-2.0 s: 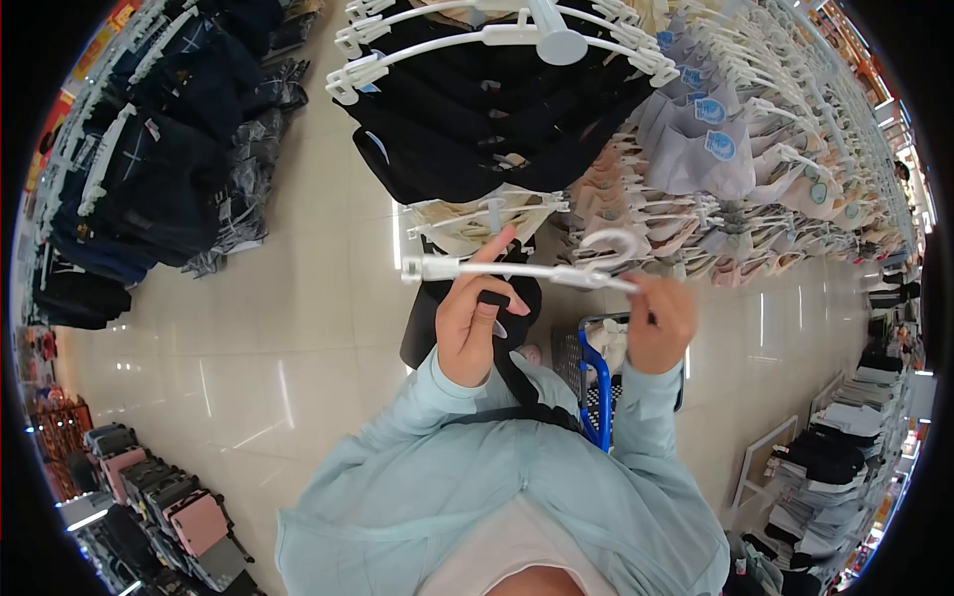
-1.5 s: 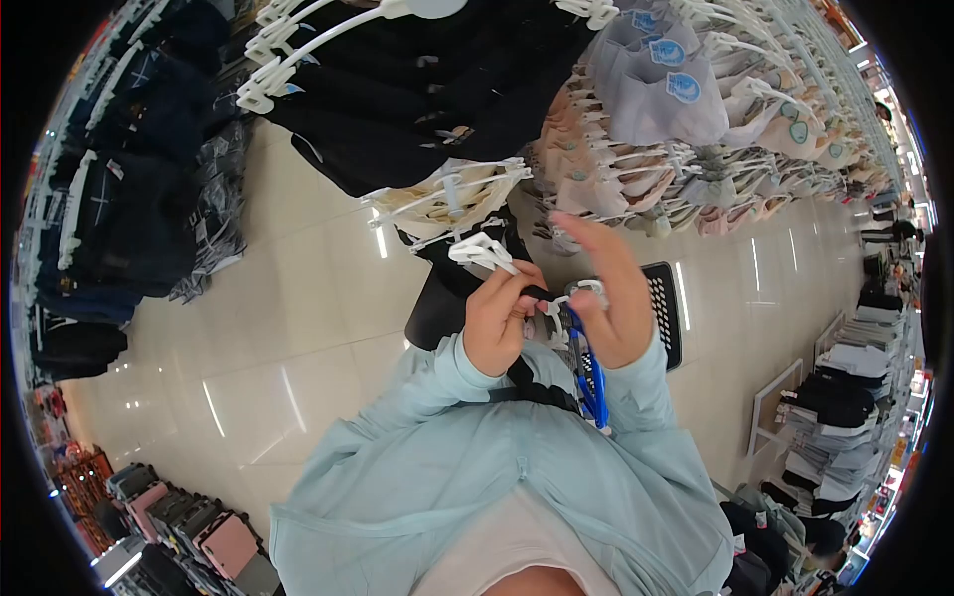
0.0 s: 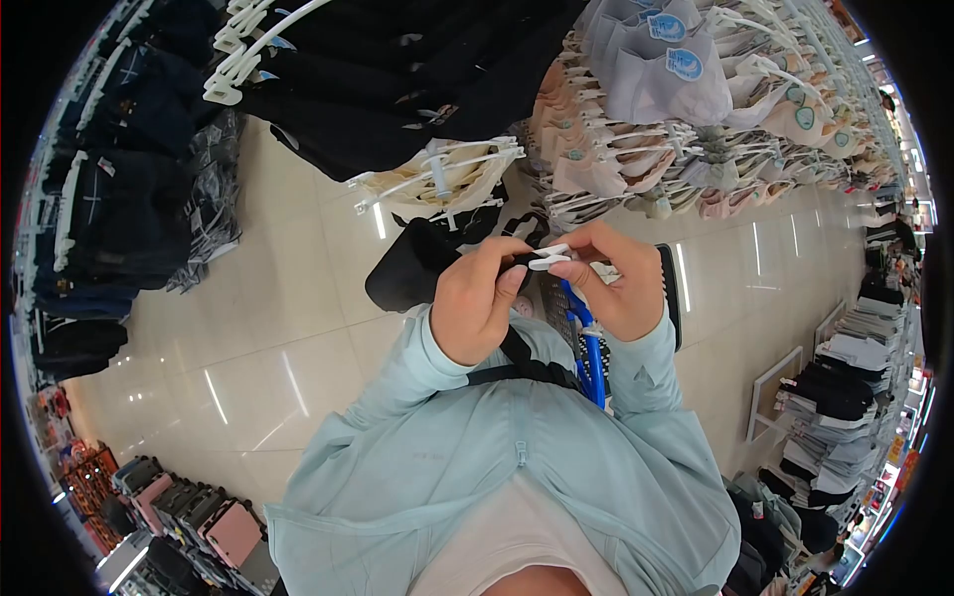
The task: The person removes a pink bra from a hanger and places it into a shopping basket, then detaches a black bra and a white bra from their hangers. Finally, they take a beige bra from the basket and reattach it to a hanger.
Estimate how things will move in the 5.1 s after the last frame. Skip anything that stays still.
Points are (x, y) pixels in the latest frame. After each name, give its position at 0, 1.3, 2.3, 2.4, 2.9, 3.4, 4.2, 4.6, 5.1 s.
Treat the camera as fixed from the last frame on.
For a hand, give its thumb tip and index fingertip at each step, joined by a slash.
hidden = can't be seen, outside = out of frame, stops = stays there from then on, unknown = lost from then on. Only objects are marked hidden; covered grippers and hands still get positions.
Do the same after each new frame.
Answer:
white plastic clip hanger: (584, 267) (569, 266) (564, 276) (554, 261) (593, 238) (552, 277) (489, 241) (532, 263) (540, 274)
black bra: (425, 265) (433, 245) (434, 245) (436, 250) (508, 263) (484, 292) (536, 272) (575, 242) (605, 276)
left hand: (518, 269)/(520, 256) (533, 274)/(518, 239) (533, 275)/(527, 246) (531, 264)/(517, 234) (494, 238)/(495, 233) (425, 273)/(438, 264) (369, 289)/(388, 273) (536, 275)/(518, 239) (561, 265)/(565, 230)
right hand: (557, 266)/(566, 248) (555, 241)/(563, 247) (548, 251)/(551, 253) (545, 247)/(546, 239) (549, 282)/(549, 274) (533, 223)/(516, 229) (615, 241)/(617, 216) (577, 285)/(587, 258) (649, 274)/(638, 266)

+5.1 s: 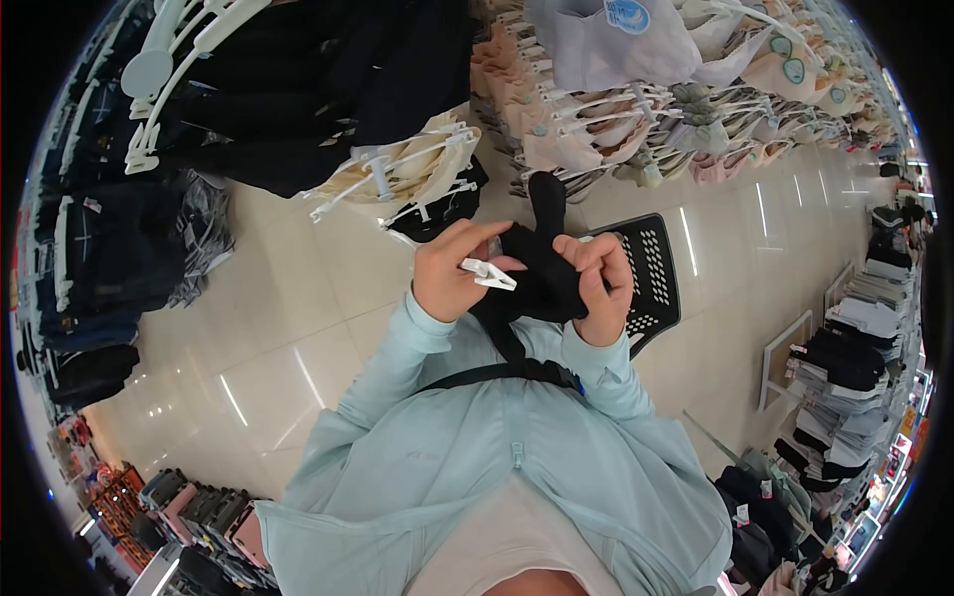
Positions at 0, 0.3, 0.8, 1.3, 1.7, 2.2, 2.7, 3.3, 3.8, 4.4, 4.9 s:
white plastic clip hanger: (480, 273) (485, 258) (493, 297) (495, 298) (492, 306) (490, 305) (478, 296) (479, 302) (478, 302) (466, 273) (470, 268)
black bra: (537, 276) (546, 277) (547, 263) (539, 251) (536, 250) (536, 236) (531, 234) (551, 238) (534, 258) (532, 291) (519, 287)
left hand: (504, 261)/(503, 222) (505, 241)/(506, 212) (526, 262)/(520, 252) (519, 261)/(514, 250) (520, 265)/(513, 254) (516, 259)/(512, 253) (515, 260)/(502, 241) (517, 267)/(523, 246) (507, 257)/(502, 248) (484, 233)/(484, 215) (466, 273)/(494, 227)
right hand: (587, 271)/(579, 260) (632, 277)/(602, 257) (596, 245)/(581, 229) (545, 247)/(553, 230) (542, 243)/(551, 230) (534, 252)/(535, 238) (524, 267)/(531, 257) (540, 268)/(548, 256) (522, 261)/(514, 235) (534, 289)/(527, 267) (535, 274)/(527, 260)

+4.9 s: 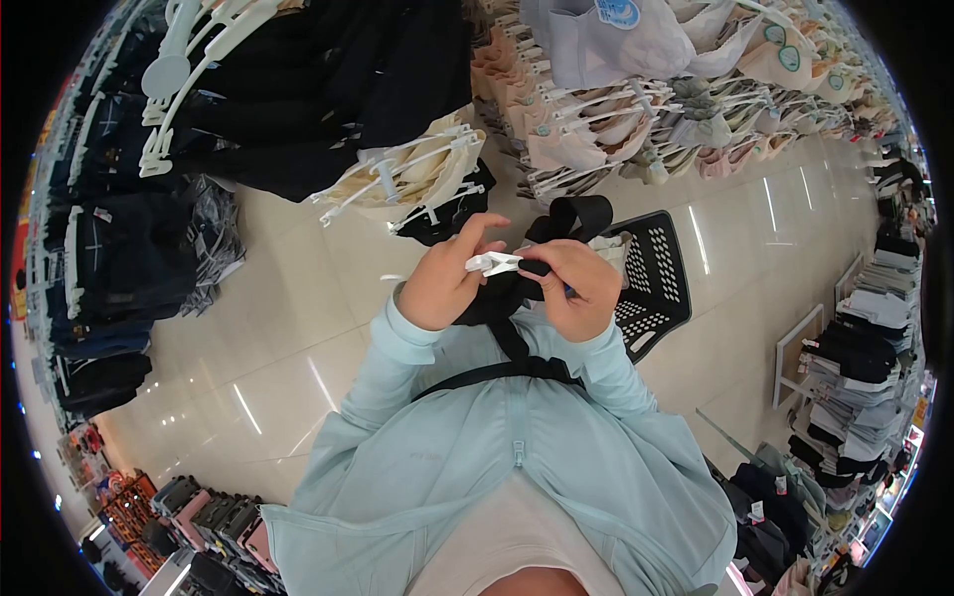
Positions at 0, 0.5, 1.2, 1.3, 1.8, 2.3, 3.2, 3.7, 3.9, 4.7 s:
white plastic clip hanger: (477, 264) (467, 266) (487, 270) (489, 272) (496, 271) (498, 270) (399, 310) (376, 213) (352, 170) (242, 50)
black bra: (525, 280) (523, 288) (522, 294) (522, 295) (520, 297) (520, 296) (465, 305) (391, 275) (366, 257) (279, 142)
left hand: (473, 269)/(499, 223) (500, 281)/(506, 249) (486, 264)/(490, 253) (489, 267)/(491, 254) (491, 265)/(492, 257) (491, 257)/(494, 254) (512, 291)/(472, 237) (307, 301)/(267, 248) (263, 277)/(248, 242) (176, 171)/(174, 146)
right hand: (540, 267)/(532, 253) (531, 272)/(532, 256) (524, 286)/(521, 265) (523, 289)/(522, 266) (528, 286)/(513, 251) (522, 290)/(513, 241) (513, 277)/(487, 239) (587, 165)/(585, 131) (587, 111)/(580, 79) outside

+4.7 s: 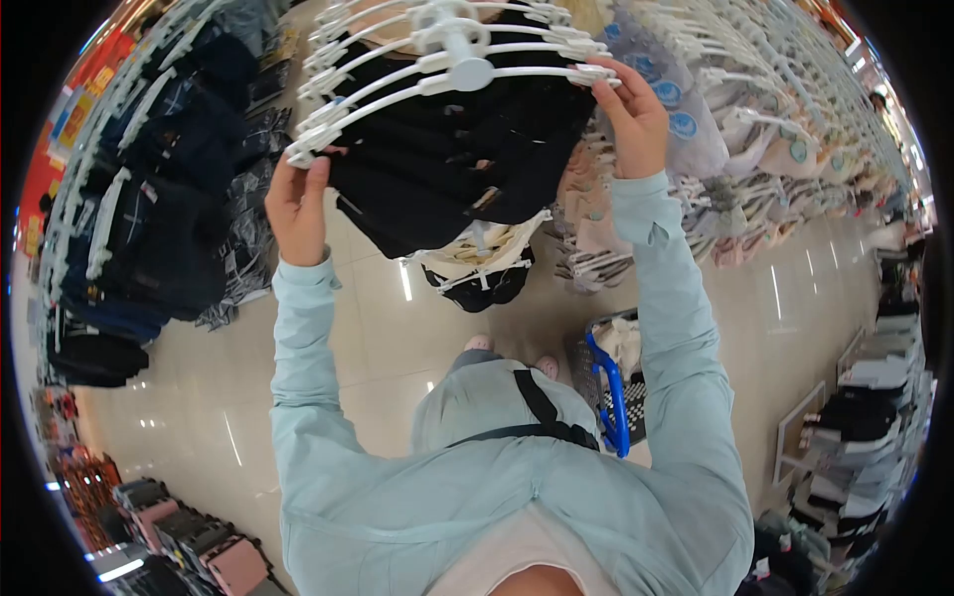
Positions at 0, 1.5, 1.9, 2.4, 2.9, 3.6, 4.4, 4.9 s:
cream bra: hidden (643, 344) (634, 348) (637, 350) (682, 368) (682, 375) (589, 388) (542, 416)
left hand: (323, 159)/(325, 136) (615, 346)/(626, 328) (608, 355)/(608, 344) (614, 358)/(612, 348) (664, 363)/(656, 359) (577, 363)/(597, 373) (468, 335)/(480, 332) (545, 372)/(553, 368)
right hand: (596, 84)/(595, 60) (617, 374)/(611, 372) (691, 370)/(679, 359) (757, 392)/(767, 372) (725, 386)/(730, 380) (692, 391)/(696, 362) (662, 357)/(666, 314) (558, 351)/(528, 333)

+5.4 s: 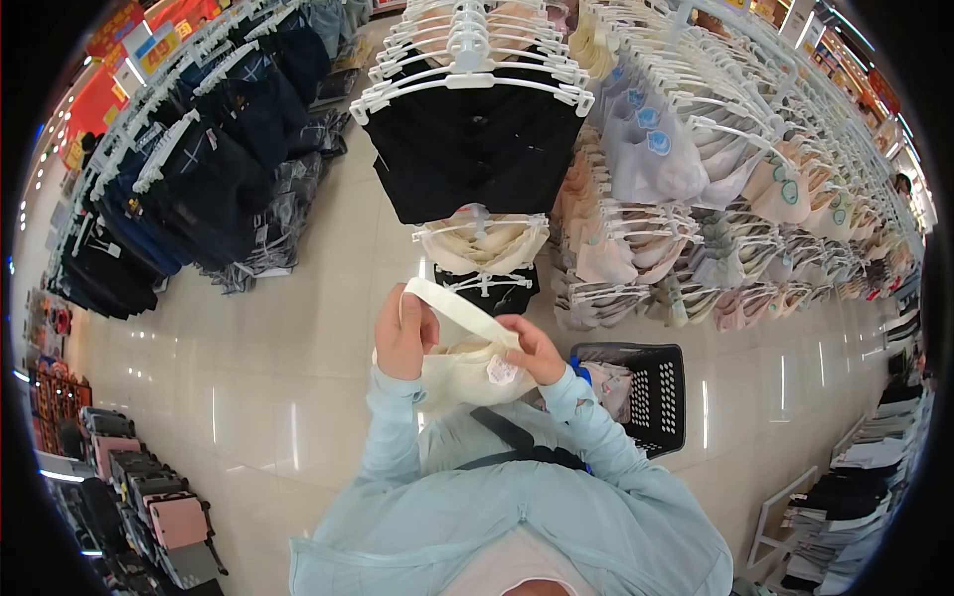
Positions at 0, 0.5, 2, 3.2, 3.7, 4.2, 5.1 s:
cream bra: (470, 370) (470, 372) (514, 378) (490, 393) (490, 398) (489, 400) (489, 407)
left hand: (412, 289)/(432, 309) (389, 286)/(406, 297) (469, 308)/(472, 296) (480, 328)/(507, 276) (495, 325)/(507, 279) (506, 321)/(512, 285) (502, 322)/(522, 298)
right hand: (504, 356)/(492, 321) (535, 338)/(508, 347) (615, 311)/(582, 307) (503, 334)/(496, 313) (499, 340)/(494, 316) (500, 342)/(493, 312) (499, 350)/(494, 321)

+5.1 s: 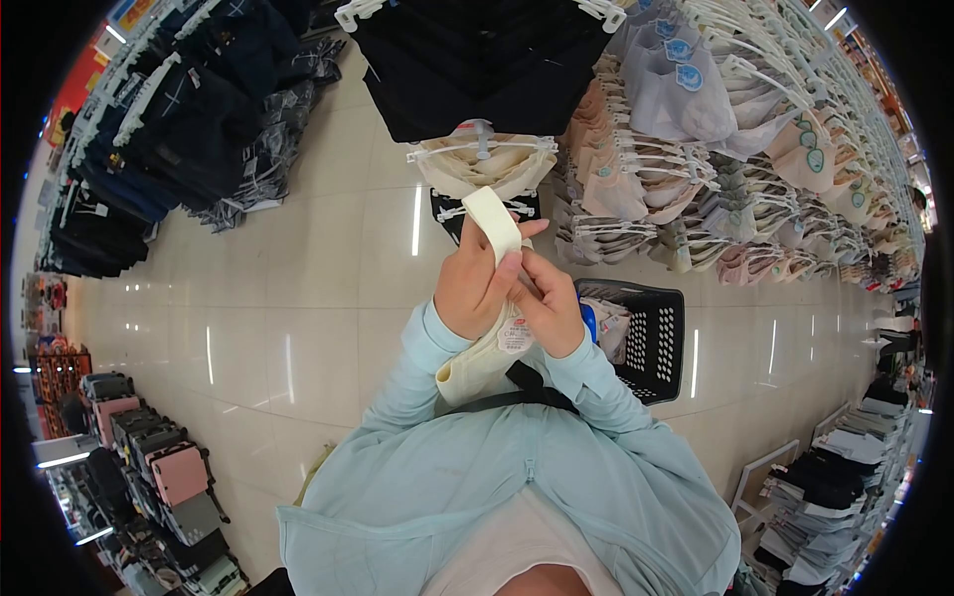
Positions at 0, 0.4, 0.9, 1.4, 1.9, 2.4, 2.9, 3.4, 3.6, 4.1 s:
cream bra: (489, 350) (488, 347) (478, 343) (486, 339) (491, 329) (507, 321) (510, 318) (495, 302) (479, 292) (391, 256)
left hand: (509, 252)/(533, 226) (511, 253)/(541, 230) (481, 246)/(535, 239) (498, 255)/(538, 248) (489, 243)/(501, 203) (515, 274)/(524, 239) (502, 261)/(513, 250) (490, 258)/(518, 250) (458, 246)/(489, 246) (421, 275)/(434, 293)
right hand: (503, 283)/(497, 250) (515, 278)/(497, 249) (507, 266)/(504, 258) (513, 272)/(508, 240) (520, 271)/(509, 264) (533, 266)/(533, 255) (529, 263)/(531, 238) (500, 270)/(496, 256) (478, 272)/(475, 259) (510, 156)/(515, 133)

